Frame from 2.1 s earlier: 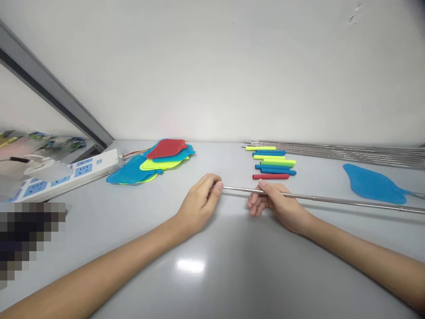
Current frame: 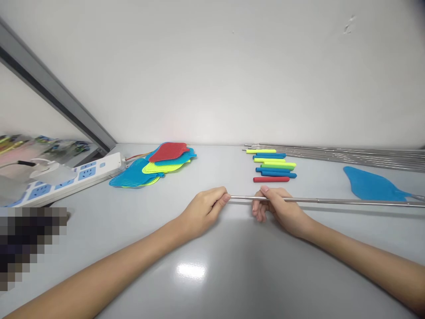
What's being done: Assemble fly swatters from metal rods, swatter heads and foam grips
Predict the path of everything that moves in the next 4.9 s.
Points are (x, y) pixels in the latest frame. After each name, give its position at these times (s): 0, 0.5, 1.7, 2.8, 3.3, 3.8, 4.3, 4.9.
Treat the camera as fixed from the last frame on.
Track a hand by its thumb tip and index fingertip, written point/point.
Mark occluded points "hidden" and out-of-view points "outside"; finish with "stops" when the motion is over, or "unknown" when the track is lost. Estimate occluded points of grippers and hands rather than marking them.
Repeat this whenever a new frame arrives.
telescopic metal rod: (321, 201) (321, 202) (321, 210) (323, 203) (322, 204) (322, 209) (324, 210) (322, 206)
left hand: (229, 196)/(220, 209) (229, 202)/(216, 216) (230, 201)/(227, 205) (228, 203)/(231, 206) (232, 214)/(230, 219) (234, 216)/(231, 220) (236, 216)/(241, 216) (231, 201)/(234, 199)
right hand: (261, 187)/(255, 212) (259, 191)/(250, 221) (255, 194)/(246, 214) (258, 193)/(251, 215) (256, 197)/(248, 227) (254, 201)/(248, 230) (252, 202)/(243, 225) (257, 191)/(249, 215)

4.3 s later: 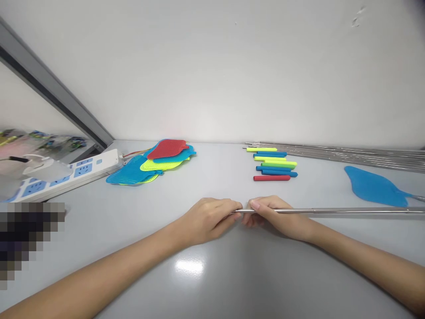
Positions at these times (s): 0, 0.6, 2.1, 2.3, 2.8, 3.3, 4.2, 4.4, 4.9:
telescopic metal rod: (325, 211) (323, 207) (322, 204) (321, 206) (320, 203) (321, 213) (322, 210) stops
left hand: (236, 216)/(240, 216) (231, 201)/(234, 198) (230, 208)/(229, 216) (230, 207)/(231, 215) (233, 207)/(233, 211) (235, 210)/(234, 219) (242, 210)/(246, 226) (243, 210)/(248, 227) (243, 204)/(240, 223)
right hand: (252, 202)/(242, 225) (257, 191)/(248, 215) (254, 195)/(246, 221) (255, 194)/(244, 220) (257, 192)/(246, 215) (254, 200)/(244, 226) (255, 198)/(245, 227) (255, 199)/(248, 230) (254, 196)/(245, 223)

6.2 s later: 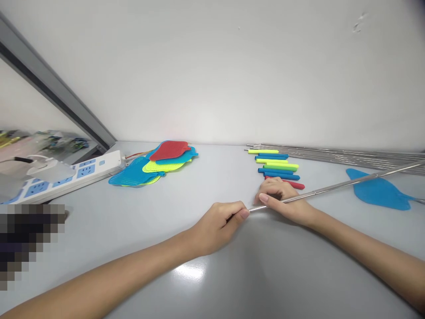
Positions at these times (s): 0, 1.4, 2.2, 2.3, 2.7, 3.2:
telescopic metal rod: (329, 189) (335, 177) (335, 188) (335, 190) (333, 194) (331, 195)
left hand: (247, 212)/(237, 227) (246, 207)/(235, 224) (238, 199)/(231, 219) stops
right hand: (258, 197)/(259, 208) (262, 190)/(257, 201) (275, 180)/(287, 208) (274, 181)/(285, 209) (275, 183)/(285, 213) (271, 184)/(279, 215)

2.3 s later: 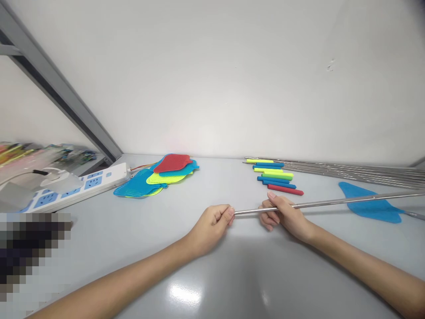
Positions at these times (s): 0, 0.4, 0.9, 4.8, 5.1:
telescopic metal rod: (324, 203) (323, 207) (321, 207) (345, 206) (334, 208)
right hand: (270, 193)/(281, 221) (271, 195)/(281, 225) (268, 197)/(276, 227) (276, 184)/(282, 207) (273, 186)/(279, 209)

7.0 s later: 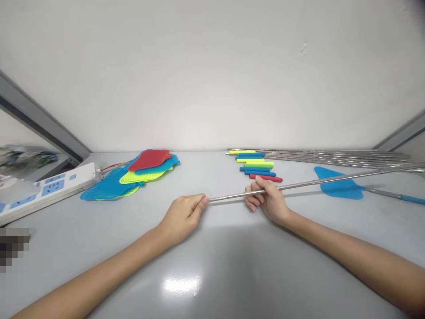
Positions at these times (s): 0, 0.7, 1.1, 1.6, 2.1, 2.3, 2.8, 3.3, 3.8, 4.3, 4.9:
telescopic metal rod: (309, 183) (308, 183) (309, 185) (307, 178) (300, 152) (304, 154) (303, 175) (310, 180) (309, 187) (309, 190) (309, 183)
right hand: (257, 177)/(267, 200) (257, 177)/(266, 201) (255, 179)/(264, 202) (252, 176)/(262, 202) (246, 197)/(247, 194) (244, 192)/(247, 194) (265, 167)/(257, 182) (257, 175)/(241, 193) (255, 179)/(240, 202) (253, 182)/(239, 205) (251, 179)/(239, 202)

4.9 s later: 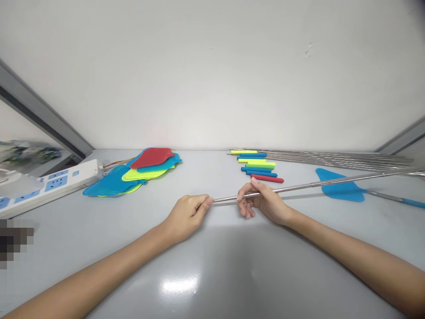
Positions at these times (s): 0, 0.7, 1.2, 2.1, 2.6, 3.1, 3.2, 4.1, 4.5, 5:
telescopic metal rod: (311, 184) (311, 178) (314, 186) (316, 184) (315, 184) (316, 184) (317, 190) (319, 212) (320, 214) (327, 225)
left hand: (212, 200)/(201, 215) (214, 201)/(204, 216) (213, 199)/(201, 214) (214, 199)/(203, 214) (214, 196)/(218, 197) (205, 205)/(221, 195) (211, 205)/(219, 200) (215, 219)/(213, 229) (216, 223)/(215, 233) (218, 230)/(225, 239)
right hand: (253, 179)/(240, 202) (253, 176)/(240, 193) (250, 182)/(251, 215) (249, 181)/(246, 214) (248, 180)/(247, 206) (247, 180)/(244, 207) (243, 185)/(240, 212) (238, 207)/(241, 241) (238, 209)/(239, 241) (235, 219)/(236, 243)

